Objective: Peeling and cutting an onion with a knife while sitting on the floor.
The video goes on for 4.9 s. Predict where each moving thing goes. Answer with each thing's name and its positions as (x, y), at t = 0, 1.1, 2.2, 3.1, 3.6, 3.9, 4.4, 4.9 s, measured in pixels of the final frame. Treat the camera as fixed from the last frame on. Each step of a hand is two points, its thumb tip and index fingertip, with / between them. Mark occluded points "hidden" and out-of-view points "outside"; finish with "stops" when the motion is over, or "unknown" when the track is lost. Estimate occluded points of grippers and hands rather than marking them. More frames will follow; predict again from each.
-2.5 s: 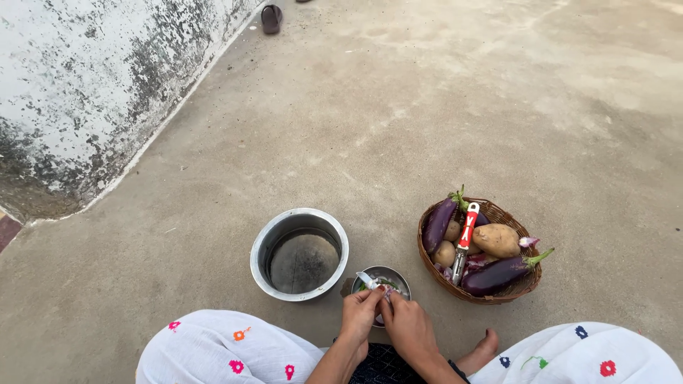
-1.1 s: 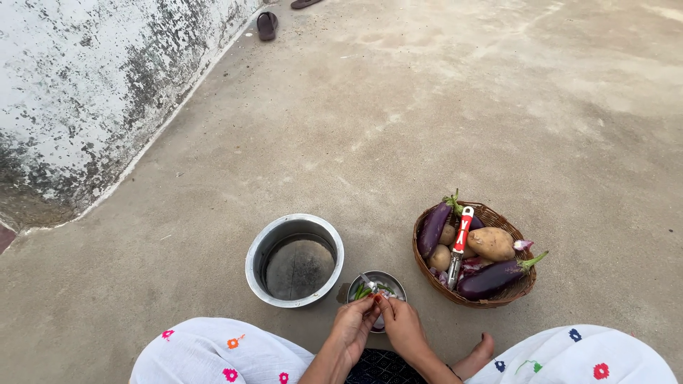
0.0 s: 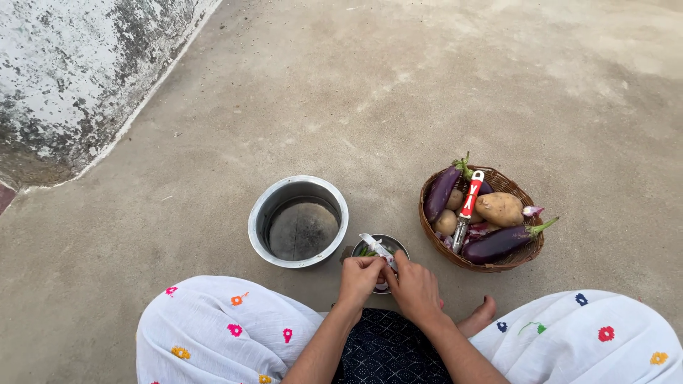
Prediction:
knife with pink-red handle: (388, 259) (388, 262) (401, 251) (415, 253) (412, 248) (419, 245) (410, 254) (402, 265)
left hand: (380, 259)/(389, 268) (384, 256)/(388, 262) (382, 270)/(382, 244) (391, 284)/(379, 259) (386, 276)/(381, 256) (388, 283)/(382, 258) (388, 259)/(384, 250) (392, 264)/(391, 255)
right hand: (382, 265)/(398, 266) (383, 265)/(395, 269) (403, 260)/(408, 253) (408, 255)/(415, 252) (405, 252)/(412, 248) (412, 248)/(416, 246) (406, 258)/(409, 252) (395, 274)/(401, 263)

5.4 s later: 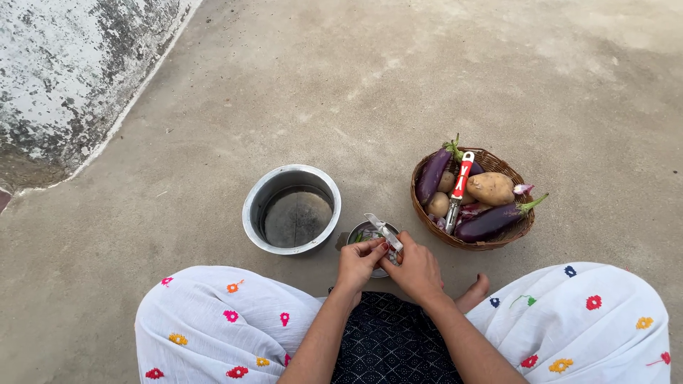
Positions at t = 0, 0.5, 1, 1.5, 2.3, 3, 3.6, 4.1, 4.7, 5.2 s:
knife with pink-red handle: (396, 245) (394, 245) (390, 244) (382, 245) (395, 242) (390, 247) (391, 251) (392, 239) (392, 241) (390, 233)
peeled red onion piece: (387, 247) (386, 250) (384, 246) (383, 244) (381, 244) (381, 247) (379, 242) (379, 223) stops
left hand: (385, 245)/(387, 241) (385, 245)/(388, 242) (383, 242)/(388, 241) (383, 238)/(388, 247) (375, 240)/(383, 246) (379, 242)/(382, 249) (379, 236)/(383, 247) (379, 223)/(386, 226) stops
right hand: (379, 259)/(399, 248) (379, 254)/(398, 250) (379, 253)/(397, 251) (381, 251)/(392, 251) (374, 253)/(401, 250) (380, 256)/(400, 255) (381, 252)/(398, 263) (383, 237)/(396, 247) (378, 240)/(398, 246) (376, 235)/(396, 238)

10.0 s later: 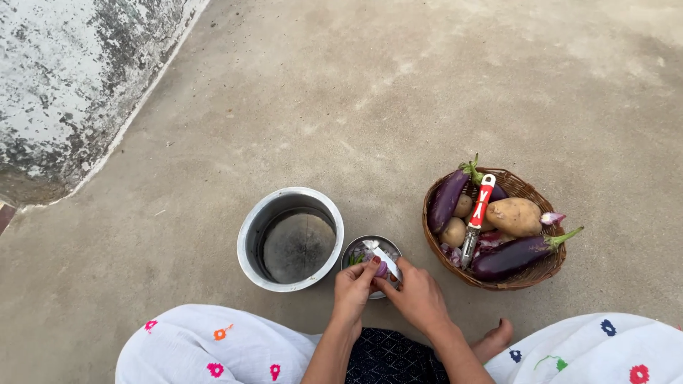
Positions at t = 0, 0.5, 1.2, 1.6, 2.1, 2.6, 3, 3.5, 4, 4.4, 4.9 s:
knife with pink-red handle: (395, 271) (387, 265) (385, 267) (382, 270) (385, 278) (388, 275) (391, 273) (386, 286) (385, 288) (384, 295) (388, 291)
left hand: (375, 260)/(383, 271) (372, 255)/(380, 262) (377, 252)/(385, 263) (377, 256)/(385, 269) (375, 262)/(365, 257) (378, 267)/(367, 257) (376, 263)/(381, 260) (373, 266)/(379, 267) (375, 267)/(378, 267) (376, 273)/(379, 274) (376, 276)/(375, 272)
right hand: (376, 283)/(396, 276) (378, 272)/(395, 274) (378, 271)/(393, 281) (373, 279)/(390, 279) (375, 284)/(392, 287) (385, 282)/(391, 281) (396, 262)/(391, 284) (384, 275)/(384, 296) (385, 276)/(390, 299) (385, 278)/(387, 298) (388, 273)/(389, 297)

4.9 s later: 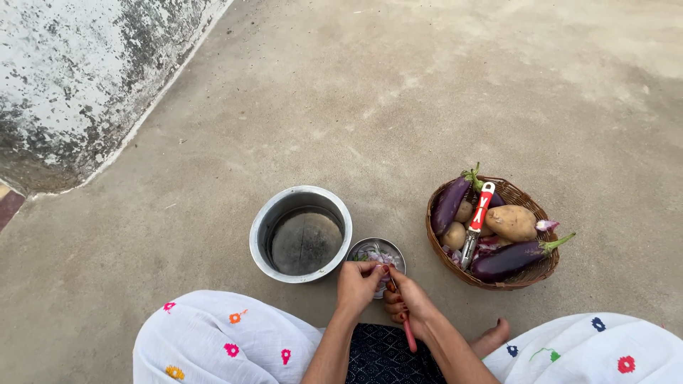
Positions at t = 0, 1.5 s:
knife with pink-red handle: (392, 282) (380, 290)
peeled red onion piece: (385, 271) (372, 279)
right hand: (392, 265)/(393, 286) (377, 277)/(374, 295)

